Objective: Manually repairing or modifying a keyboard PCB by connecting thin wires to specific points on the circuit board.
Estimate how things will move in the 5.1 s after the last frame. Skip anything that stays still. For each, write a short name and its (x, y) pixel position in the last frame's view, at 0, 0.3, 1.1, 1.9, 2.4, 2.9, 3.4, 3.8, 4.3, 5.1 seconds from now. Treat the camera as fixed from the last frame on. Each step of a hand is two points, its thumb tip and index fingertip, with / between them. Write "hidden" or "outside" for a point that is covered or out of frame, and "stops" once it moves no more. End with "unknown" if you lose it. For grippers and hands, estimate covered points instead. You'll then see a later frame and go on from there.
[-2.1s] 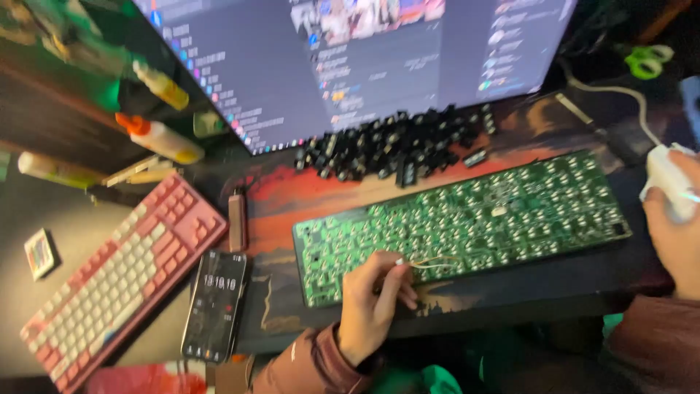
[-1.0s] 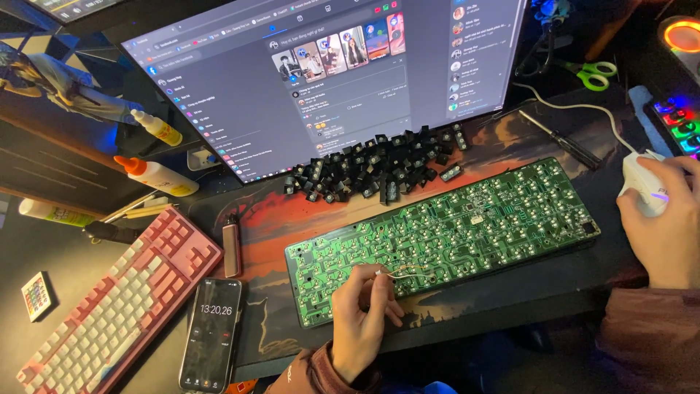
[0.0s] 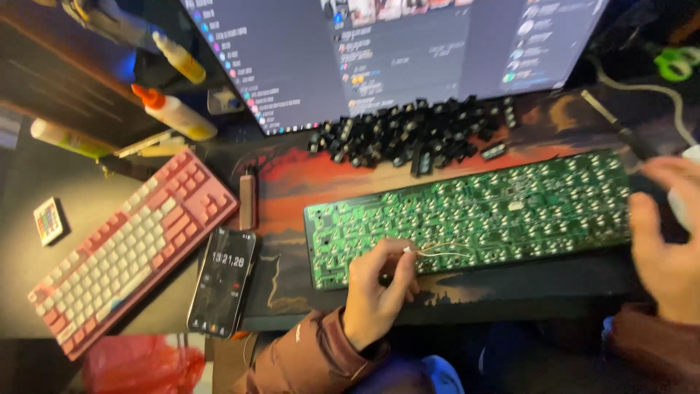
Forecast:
thin wire bundle with white connector: (431, 253) (430, 260) (425, 267) (422, 259) (428, 260) hidden hidden hidden (425, 266) (429, 266)
left hand: (411, 255)/(418, 259) (410, 260)/(414, 263) (420, 270)/(426, 267) (419, 266)/(424, 265) (430, 266)/(428, 261) (428, 264)/(432, 264) (426, 266)/(430, 271) (427, 268)/(429, 273) (419, 262)/(424, 264) (426, 265)/(428, 270)
right hand: (643, 194)/(645, 171) (481, 269)/(461, 238) (426, 258)/(429, 256) (420, 251)/(429, 247) (425, 256)/(432, 249) (429, 260)/(432, 258) (420, 265)/(432, 257) (431, 258)/(437, 261) (430, 271)/(428, 258) (425, 273)/(433, 260)

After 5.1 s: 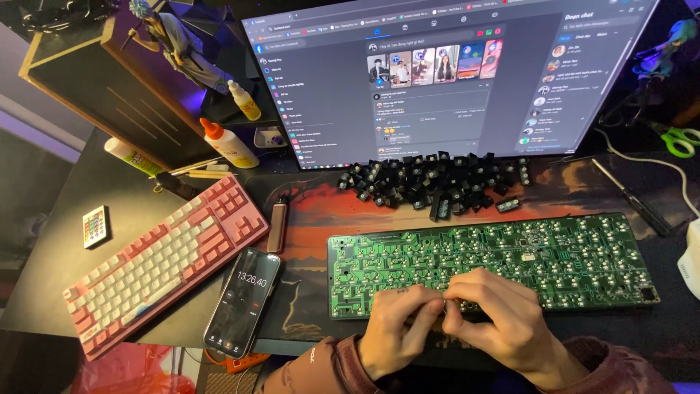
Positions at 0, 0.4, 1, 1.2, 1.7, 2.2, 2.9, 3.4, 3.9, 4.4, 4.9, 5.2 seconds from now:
left hand: (441, 301)/(443, 307) (442, 302)/(445, 306) (442, 301)/(444, 307) (443, 303)/(445, 307) (434, 297)/(436, 303) (423, 295)/(429, 303) (424, 295)/(433, 304) (430, 295)/(435, 306) (441, 300)/(441, 310) (442, 301)/(445, 308) (441, 304)/(446, 315) (440, 304)/(447, 316)

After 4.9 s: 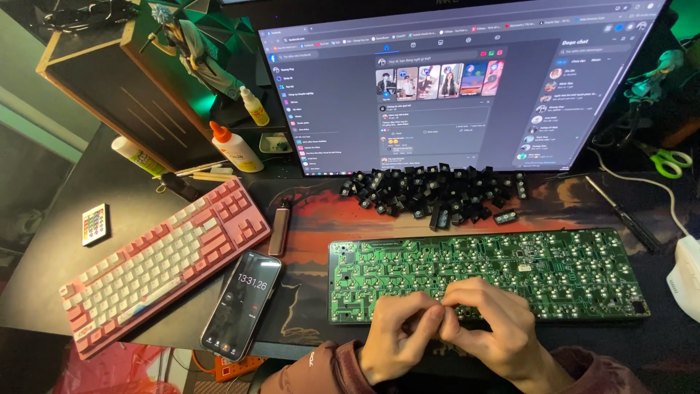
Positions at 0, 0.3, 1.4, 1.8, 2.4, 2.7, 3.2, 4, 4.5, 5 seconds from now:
thin wire bundle with white connector: hidden hidden (442, 318) (440, 318) (443, 320) (444, 328) (446, 340) (447, 328) (442, 321) (438, 319)
left hand: (441, 309)/(446, 321) (440, 310)/(446, 322) (436, 307)/(439, 318) (435, 306)/(437, 316) (438, 307)/(438, 321) (443, 313)/(442, 324) (434, 319)/(433, 331) (430, 303)/(432, 319) (419, 293)/(430, 310) (411, 290)/(423, 307)
right hand: (437, 313)/(446, 301) (438, 309)/(447, 302) (440, 313)/(439, 295) (441, 311)/(438, 296) (441, 312)/(440, 299) (438, 313)/(444, 302) (459, 307)/(463, 295) (476, 288)/(479, 282) (483, 280)/(487, 276) (491, 277)/(493, 269)

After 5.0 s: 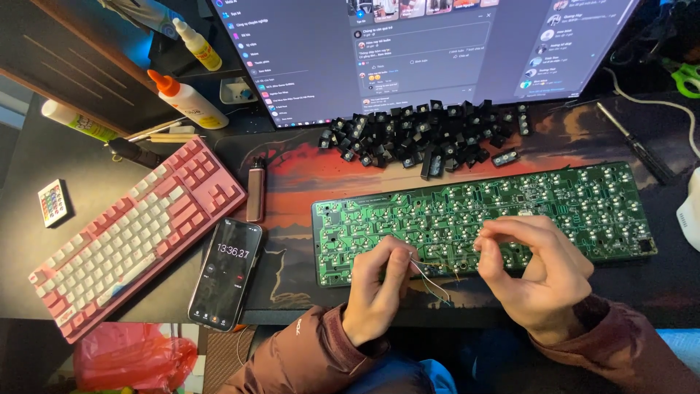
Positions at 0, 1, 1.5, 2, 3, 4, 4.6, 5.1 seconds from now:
thin wire bundle with white connector: (432, 280) (436, 280) (447, 305) (450, 310) (419, 264) (415, 251) (396, 249) (396, 249)
left hand: (402, 252)/(415, 267) (411, 255)/(421, 267) (429, 270)/(432, 290) (431, 275)/(434, 294) (390, 240)/(403, 257) (392, 239)/(403, 248) (373, 233)/(385, 245) (376, 231)/(386, 246)
right hand: (491, 234)/(493, 224) (465, 242)/(464, 237) (480, 239)/(479, 234) (481, 241)/(482, 235) (516, 219)/(525, 225) (504, 230)/(511, 225) (563, 222)/(542, 221) outside

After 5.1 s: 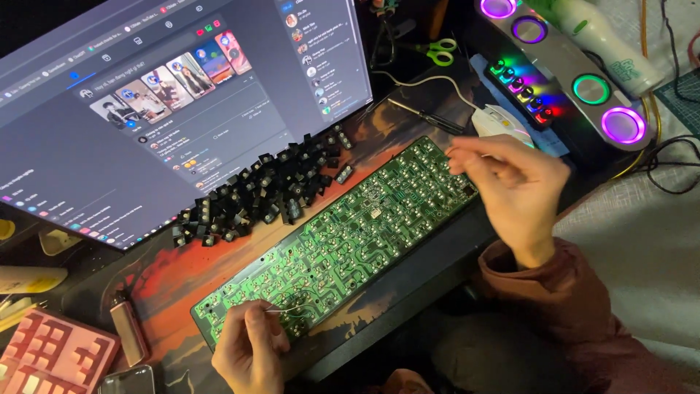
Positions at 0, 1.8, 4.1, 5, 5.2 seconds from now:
thin wire bundle with white connector: (284, 311) (279, 302) (262, 300) (265, 284) (263, 279)
left hand: (253, 308)/(276, 312) (249, 310)/(266, 300) (252, 312)/(256, 303) (251, 311)/(265, 298) (249, 309)/(263, 293)

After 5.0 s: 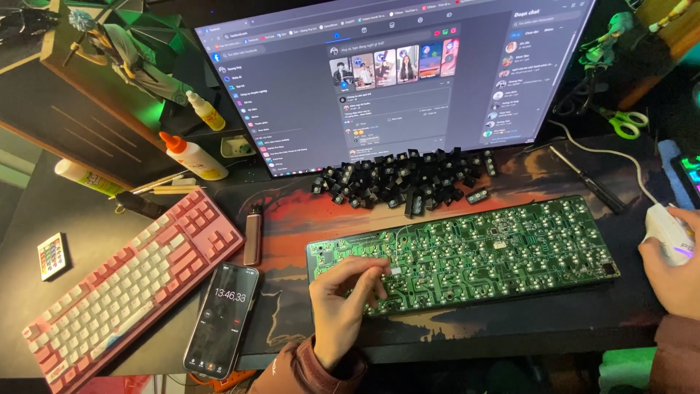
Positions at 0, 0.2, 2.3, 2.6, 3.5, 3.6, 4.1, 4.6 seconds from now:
thin wire bundle with white connector: (395, 252) (395, 247) (399, 303) (422, 331) (420, 294) (420, 294) (423, 292) (438, 306)
white wired mouse: (668, 235) (670, 237) hidden hidden (616, 246) (616, 246) hidden hidden
left hand: (375, 268)/(388, 263) (374, 265)/(388, 259) (390, 278)/(403, 277) (427, 316)/(431, 309) (403, 282)/(414, 277) (400, 280)/(412, 275) (407, 285)/(416, 278) (430, 308)/(436, 292)
right hand: (653, 238)/(669, 210) (654, 239)/(667, 211) (517, 290)/(513, 255) (442, 326)/(430, 300) (486, 272)/(482, 268) (485, 283)/(475, 267) (463, 314)/(442, 269) (444, 300)/(440, 286)

